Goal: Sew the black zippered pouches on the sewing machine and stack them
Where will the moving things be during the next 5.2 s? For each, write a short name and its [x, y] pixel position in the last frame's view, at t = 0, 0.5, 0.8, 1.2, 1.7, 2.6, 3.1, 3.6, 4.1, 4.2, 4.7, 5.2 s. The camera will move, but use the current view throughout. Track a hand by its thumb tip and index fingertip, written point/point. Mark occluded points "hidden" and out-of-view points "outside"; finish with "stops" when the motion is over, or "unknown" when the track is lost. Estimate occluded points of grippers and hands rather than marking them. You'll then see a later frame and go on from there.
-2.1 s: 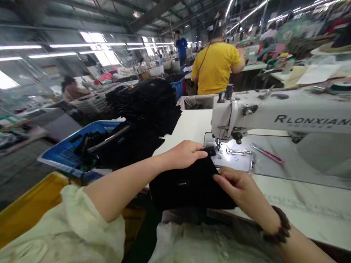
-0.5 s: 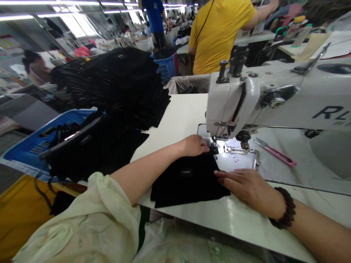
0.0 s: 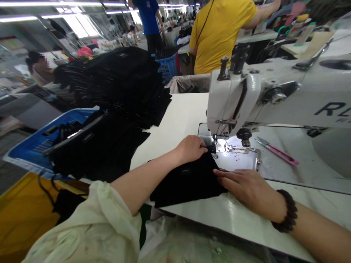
black zippered pouch: [188, 178] [191, 153] [192, 155] [193, 156] [192, 157] [192, 156] [191, 149] [192, 148] [189, 146] stops
right hand: [225, 181]/[219, 183] [223, 164]/[216, 163] [225, 166]/[217, 166] [224, 169]/[215, 170] [222, 169]/[216, 169] [220, 171]/[213, 170] [219, 163]/[212, 161] [219, 162]/[212, 158] [221, 167]/[220, 164] [222, 167]/[219, 163] [220, 163]/[219, 159] [216, 167]/[214, 168]

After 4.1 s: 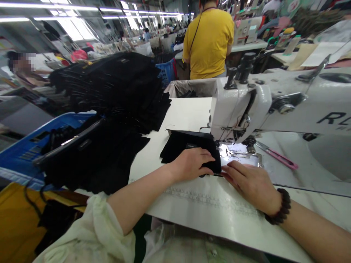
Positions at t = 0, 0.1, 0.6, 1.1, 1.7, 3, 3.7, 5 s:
black zippered pouch: [192, 151] [191, 151] [192, 150] [192, 149] [191, 147] [192, 144] [192, 140] [187, 138]
left hand: [214, 168]/[215, 160] [213, 165]/[215, 160] [209, 154]/[210, 155] [215, 165]/[216, 161] [215, 165]/[220, 167] [217, 163]/[219, 165] [214, 160]/[215, 159] [215, 150]/[214, 149]
right hand: [226, 172]/[223, 169] [226, 172]/[222, 168] [224, 168]/[222, 165] [220, 172]/[217, 174] [218, 177]/[222, 177] [220, 178]/[219, 171] [221, 173]/[219, 162] [249, 143]/[247, 147]

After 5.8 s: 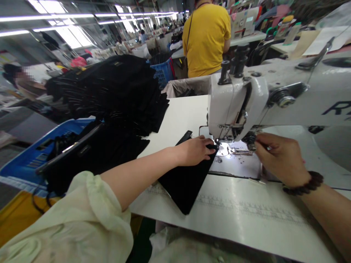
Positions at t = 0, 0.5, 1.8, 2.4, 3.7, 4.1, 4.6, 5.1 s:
black zippered pouch: [188, 172] [209, 192] [206, 188] [204, 192] [200, 172] [199, 166] stops
left hand: [210, 159]/[213, 154] [214, 163]/[217, 152] [218, 236]/[230, 222] [224, 243]/[229, 221] [211, 215]/[220, 202] [207, 205]/[216, 194] [202, 203]/[212, 192] [203, 202]/[213, 193]
right hand: [247, 143]/[251, 150] [227, 174]/[220, 167] [249, 250]/[240, 251] [247, 250]/[244, 260] [238, 222]/[223, 216] [232, 215]/[219, 205] [268, 196]/[256, 180] [226, 154]/[233, 153]

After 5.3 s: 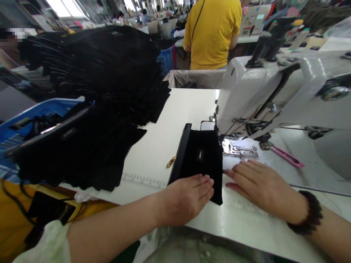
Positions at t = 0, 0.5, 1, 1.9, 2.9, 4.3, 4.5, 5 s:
black zippered pouch: [199, 161] [200, 154] [201, 140] [199, 126] [190, 131] [192, 164] stops
left hand: [205, 201]/[214, 190] [209, 190]/[218, 181] [208, 168]/[216, 161] [210, 146]/[214, 140] [210, 152]/[207, 152] [227, 197]/[223, 166] [215, 187]/[221, 171] [217, 188]/[224, 178]
right hand: [228, 183]/[226, 176] [229, 194]/[224, 194] [227, 172]/[223, 167] [227, 169]/[223, 160] [263, 138]/[261, 147] [238, 177]/[224, 169] [242, 187]/[228, 172] [246, 195]/[232, 188]

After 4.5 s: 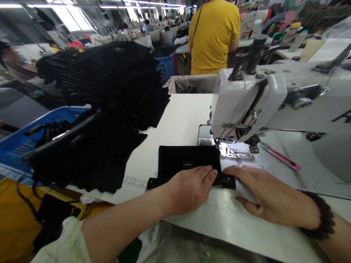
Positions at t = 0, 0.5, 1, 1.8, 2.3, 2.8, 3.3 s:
black zippered pouch: [190, 167] [189, 168] [190, 161] [191, 149] [189, 149] [190, 146] [189, 138]
left hand: [211, 189]/[217, 173] [212, 190]/[219, 180] [212, 182]/[219, 176] [210, 163]/[216, 159] [209, 166]/[211, 166] [211, 162]/[211, 163] [211, 154]/[211, 154]
right hand: [237, 190]/[223, 175] [239, 196]/[227, 190] [238, 181]/[224, 178] [236, 172]/[245, 175] [227, 168]/[222, 167] [226, 163]/[222, 164] [229, 160]/[220, 152]

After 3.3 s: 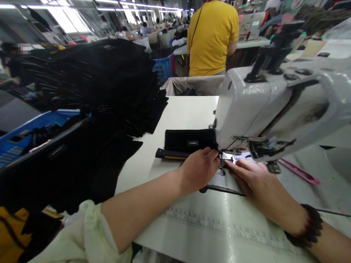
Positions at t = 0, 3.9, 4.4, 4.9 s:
black zippered pouch: [190, 145] [193, 101] stops
black zippered pouch: [60, 162] hidden outside outside
right hand: [236, 173]/[224, 162] outside/[193, 229] unknown

